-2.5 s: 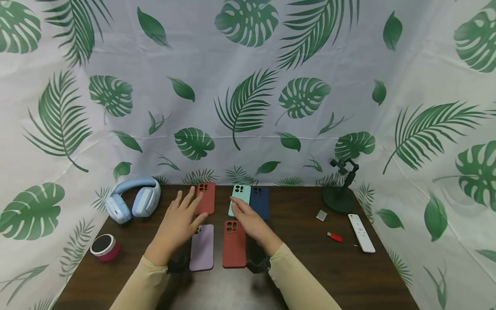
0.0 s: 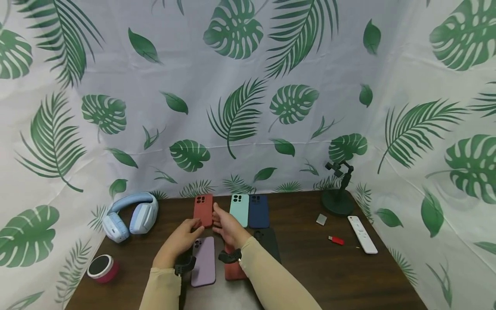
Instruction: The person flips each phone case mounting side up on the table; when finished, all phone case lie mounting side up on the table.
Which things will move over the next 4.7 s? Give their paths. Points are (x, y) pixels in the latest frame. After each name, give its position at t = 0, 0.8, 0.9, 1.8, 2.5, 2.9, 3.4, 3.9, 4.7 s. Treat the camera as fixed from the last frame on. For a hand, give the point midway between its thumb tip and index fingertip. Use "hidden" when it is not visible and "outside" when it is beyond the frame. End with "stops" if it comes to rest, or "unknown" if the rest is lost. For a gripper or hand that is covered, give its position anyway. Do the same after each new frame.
left hand: (204, 222) (205, 220) (206, 219) (202, 218) (199, 219) (198, 220) (201, 226) (203, 225) (226, 217)
right hand: (217, 208) (213, 209) (212, 209) (205, 214) (211, 213) (212, 213) (211, 214) (213, 214) (244, 203)

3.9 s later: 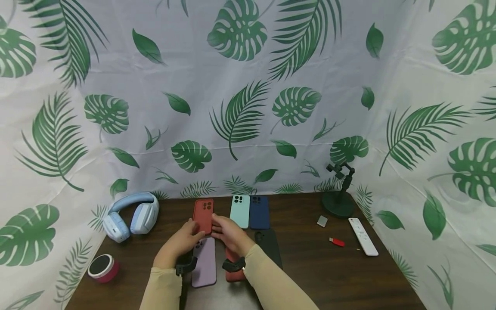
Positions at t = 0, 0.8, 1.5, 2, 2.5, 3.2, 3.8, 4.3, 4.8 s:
mint green phone case: (239, 212) (239, 212) (239, 212) (239, 212) (236, 212) (235, 212) (234, 210) (232, 207) (227, 207)
left hand: (204, 226) (228, 217) (238, 223) (239, 225) (238, 228) (237, 229) (236, 227) (236, 219) (233, 215)
right hand: (215, 215) (245, 204) (250, 208) (249, 209) (245, 211) (242, 214) (244, 211) (240, 213) (233, 218)

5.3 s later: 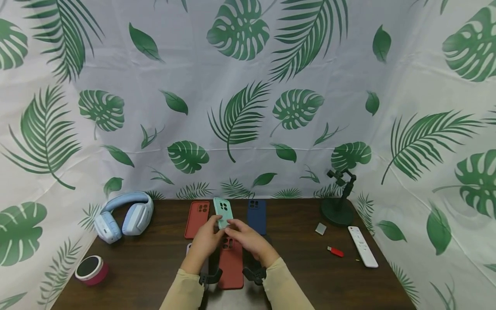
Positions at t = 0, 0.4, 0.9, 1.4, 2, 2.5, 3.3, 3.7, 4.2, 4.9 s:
left hand: (226, 221) (221, 220) (220, 224) (223, 228) (226, 232) (236, 223) (260, 234) (263, 240) (260, 239) (258, 235)
right hand: (229, 224) (234, 220) (236, 221) (235, 223) (234, 225) (247, 215) (262, 215) (265, 216) (265, 217) (265, 212)

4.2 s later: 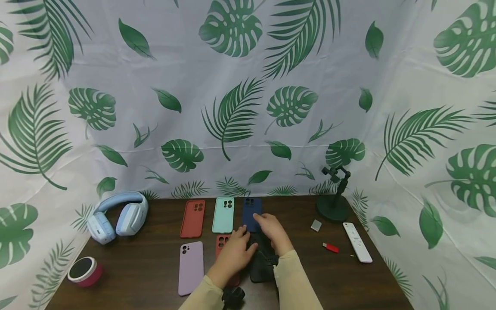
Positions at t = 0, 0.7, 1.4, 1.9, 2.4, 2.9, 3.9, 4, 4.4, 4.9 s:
navy blue phone case: (251, 214) (248, 211) (247, 209) (241, 209) (244, 210) (247, 212) (250, 214) stops
left hand: (255, 237) (253, 233) (255, 226) (252, 216) (248, 217) (245, 217) (250, 222) (251, 223) (250, 224) (260, 234)

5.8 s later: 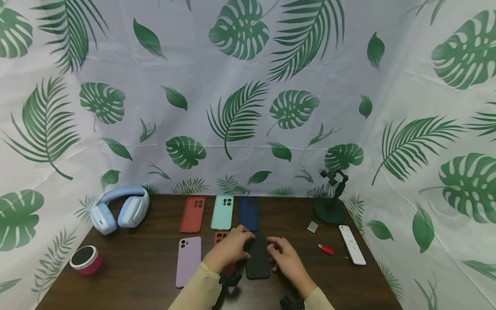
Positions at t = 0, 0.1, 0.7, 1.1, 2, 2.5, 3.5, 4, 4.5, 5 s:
right hand: (269, 243) (270, 242) (268, 244) (268, 243) (267, 241) (267, 241) (260, 254) (261, 253) (266, 249) (267, 244)

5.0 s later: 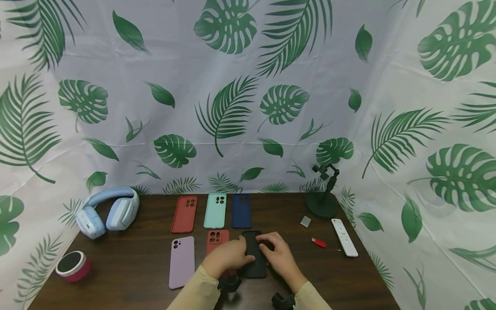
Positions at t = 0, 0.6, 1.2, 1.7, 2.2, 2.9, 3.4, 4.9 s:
red phone case: (218, 244) (218, 244) (218, 244) (218, 244) (205, 261) (204, 260) (206, 258) (202, 256)
left hand: (251, 246) (250, 246) (243, 241) (218, 238) (218, 247) (222, 253) (224, 251) (220, 242)
right hand: (260, 241) (263, 239) (251, 235) (232, 237) (227, 244) (225, 244) (228, 239) (221, 235)

